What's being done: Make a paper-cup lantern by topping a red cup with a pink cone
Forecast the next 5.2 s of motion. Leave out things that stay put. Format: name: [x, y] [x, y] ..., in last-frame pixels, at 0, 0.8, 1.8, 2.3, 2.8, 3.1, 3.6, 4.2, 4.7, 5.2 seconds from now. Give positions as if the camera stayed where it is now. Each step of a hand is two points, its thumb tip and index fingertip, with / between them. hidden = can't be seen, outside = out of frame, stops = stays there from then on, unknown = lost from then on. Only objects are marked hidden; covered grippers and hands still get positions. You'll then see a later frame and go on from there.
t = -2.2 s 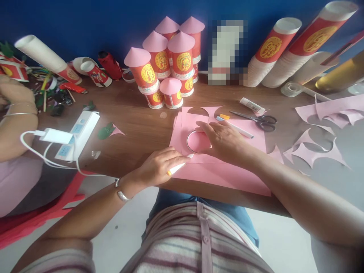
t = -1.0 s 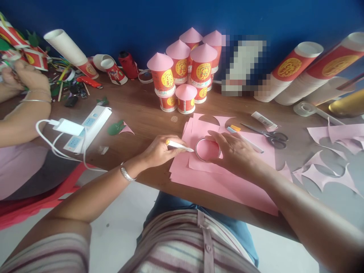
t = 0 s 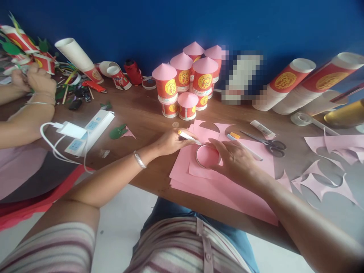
round ring template: [208, 155] [208, 155] [207, 153] [193, 130] [150, 127] stops
white marker with orange end: [189, 137] [190, 123] [190, 123] [172, 123] [183, 131] [211, 124] [210, 127] [210, 127] [211, 128] [214, 131]
orange marker cap: [235, 136] [235, 136] [235, 136] [235, 136] [235, 136] [235, 136] [235, 136] [235, 136] [240, 123] [238, 135]
white marker with blue cap: [245, 147] [245, 147] [245, 147] [245, 147] [245, 147] [245, 147] [253, 137] [249, 138] stops
left hand: [200, 142]/[199, 141] [201, 127]/[201, 125] [201, 126]/[200, 123] [184, 125]/[188, 116] [195, 137]/[202, 125] [220, 121]/[221, 123] [217, 126]/[216, 126] [215, 127]/[215, 126] [218, 129]/[216, 126] [218, 131]/[218, 130]
right hand: [210, 159]/[208, 141] [210, 160]/[208, 136] [215, 157]/[216, 161] [198, 140]/[197, 144] [197, 143]/[193, 148] [241, 142]/[240, 139] [254, 142]/[249, 140] [247, 132]/[242, 135] [239, 122]/[238, 125] [243, 135]/[234, 133]

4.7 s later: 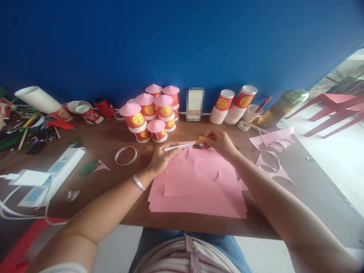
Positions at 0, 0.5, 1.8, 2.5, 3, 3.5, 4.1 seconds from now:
white marker with orange end: [180, 146] [182, 149] [206, 140] stops
orange marker cap: [202, 138] [201, 148] [218, 143] stops
left hand: [182, 147]/[182, 144] [183, 149]/[184, 147] [181, 150]/[181, 145] [170, 179]/[167, 161] [173, 180]/[168, 158] [172, 178]/[166, 158] [174, 174]/[165, 151]
right hand: [200, 138]/[202, 140] [201, 148]/[198, 147] [217, 141]/[214, 140] [220, 149]/[218, 151] [224, 147]/[221, 148] [233, 148]/[231, 148] [235, 150]/[231, 151]

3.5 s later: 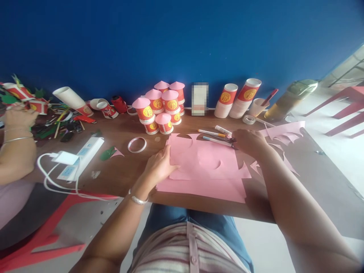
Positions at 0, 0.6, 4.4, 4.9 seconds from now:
black-handled scissors: [229, 140] [231, 141] [205, 156] [206, 155]
pink paper sheet with cut-outs: [201, 158] [201, 158] [177, 129] [184, 137]
left hand: [177, 165]/[171, 148] [179, 162]/[170, 142] [172, 140]/[174, 132] unknown
right hand: [236, 140]/[234, 140] [238, 142]/[234, 143] [197, 162]/[193, 155] [196, 162]/[204, 161]

